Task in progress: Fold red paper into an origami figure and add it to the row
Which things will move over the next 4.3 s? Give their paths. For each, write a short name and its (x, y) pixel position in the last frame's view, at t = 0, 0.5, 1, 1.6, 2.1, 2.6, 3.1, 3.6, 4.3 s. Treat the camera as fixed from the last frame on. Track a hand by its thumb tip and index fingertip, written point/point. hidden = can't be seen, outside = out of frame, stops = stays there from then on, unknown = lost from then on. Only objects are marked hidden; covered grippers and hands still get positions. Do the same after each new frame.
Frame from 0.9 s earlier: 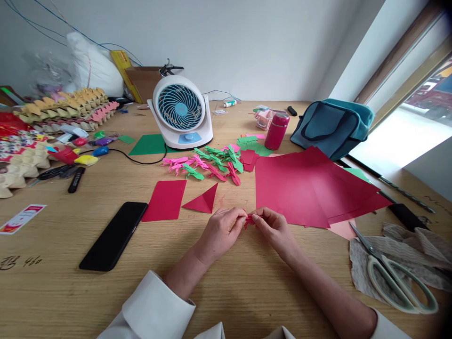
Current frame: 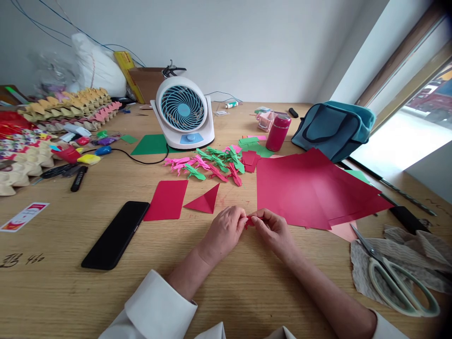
left hand: (244, 218)/(246, 222) (244, 216)/(246, 215) (247, 219)/(247, 220) (246, 220)/(246, 222) (244, 213)/(242, 227) (246, 216)/(243, 224) (248, 217)/(248, 220) (253, 219)/(248, 219) (250, 220)/(245, 224)
right hand: (252, 217)/(248, 222) (248, 223)/(250, 225) (249, 223)/(250, 225) (247, 225)/(249, 228) (247, 226)/(248, 229) (247, 223)/(249, 228) (253, 218)/(252, 223) (254, 219)/(253, 222) (255, 216)/(255, 214)

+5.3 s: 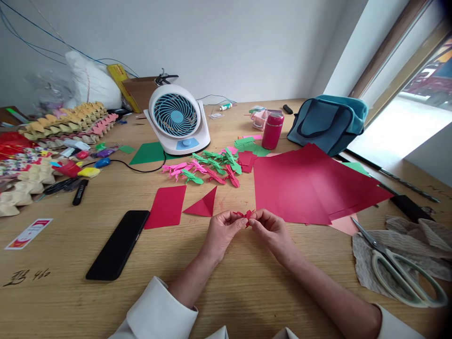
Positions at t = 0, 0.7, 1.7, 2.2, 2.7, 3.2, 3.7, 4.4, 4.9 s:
small red origami figure: (246, 217) (247, 218) (247, 218) (248, 219) (248, 220) (247, 221) (247, 223) stops
left hand: (250, 218)/(245, 220) (249, 219)/(240, 211) (245, 218)/(251, 214) (245, 219)/(245, 218) (246, 220)/(246, 218) (242, 217)/(244, 222) (244, 217)/(242, 223) (243, 216)/(239, 225) (243, 217)/(242, 221)

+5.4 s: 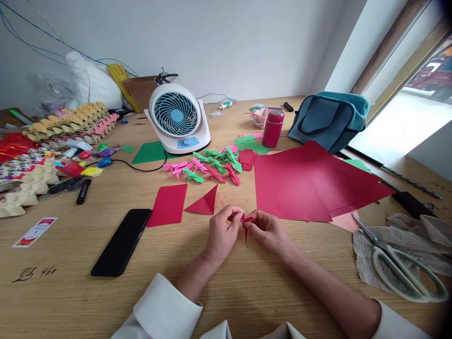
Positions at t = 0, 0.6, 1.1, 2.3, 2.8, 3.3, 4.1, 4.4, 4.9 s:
small red origami figure: (246, 222) (247, 222) (247, 222) (247, 221) (252, 230) (243, 216) (246, 212) stops
left hand: (241, 213)/(244, 217) (246, 213)/(243, 220) (244, 215)/(243, 221) (240, 209)/(244, 213) (252, 225)/(250, 224) (247, 217)/(243, 212) (251, 218)/(246, 219) (251, 217)/(246, 219) (249, 215)/(245, 216)

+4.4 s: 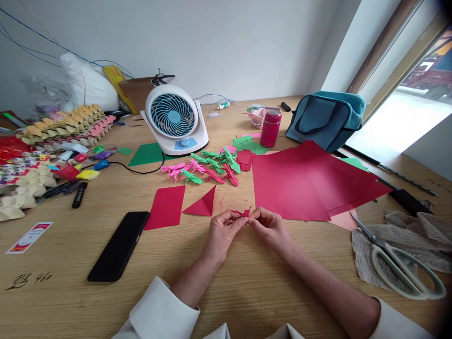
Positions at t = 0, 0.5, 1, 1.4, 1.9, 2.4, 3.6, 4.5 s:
small red origami figure: (245, 214) (245, 214) (247, 214) (247, 216) (244, 218) (246, 220) (246, 224) (247, 224)
left hand: (250, 218)/(244, 220) (247, 216)/(244, 217) (247, 215)/(247, 215) (249, 221)/(242, 212) (248, 223)/(248, 221) (246, 224)/(254, 217) (247, 216)/(250, 222) (247, 219)/(252, 219)
right hand: (246, 221)/(249, 224) (246, 222)/(248, 220) (248, 219)/(252, 219) (247, 220)/(252, 213) (245, 225)/(249, 216) (249, 220)/(252, 211) (249, 217)/(251, 221) (248, 220)/(252, 223)

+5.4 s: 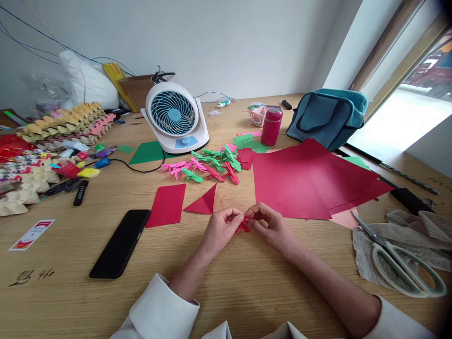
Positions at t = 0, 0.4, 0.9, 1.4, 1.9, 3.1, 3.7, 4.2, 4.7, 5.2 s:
left hand: (246, 215)/(246, 221) (246, 215)/(247, 220) (247, 215)/(247, 223) (248, 215)/(247, 224) (249, 217)/(247, 226) (250, 217)/(247, 228) (251, 220)/(248, 230) (251, 218)/(248, 230) (247, 218)/(250, 224) (249, 221)/(251, 221)

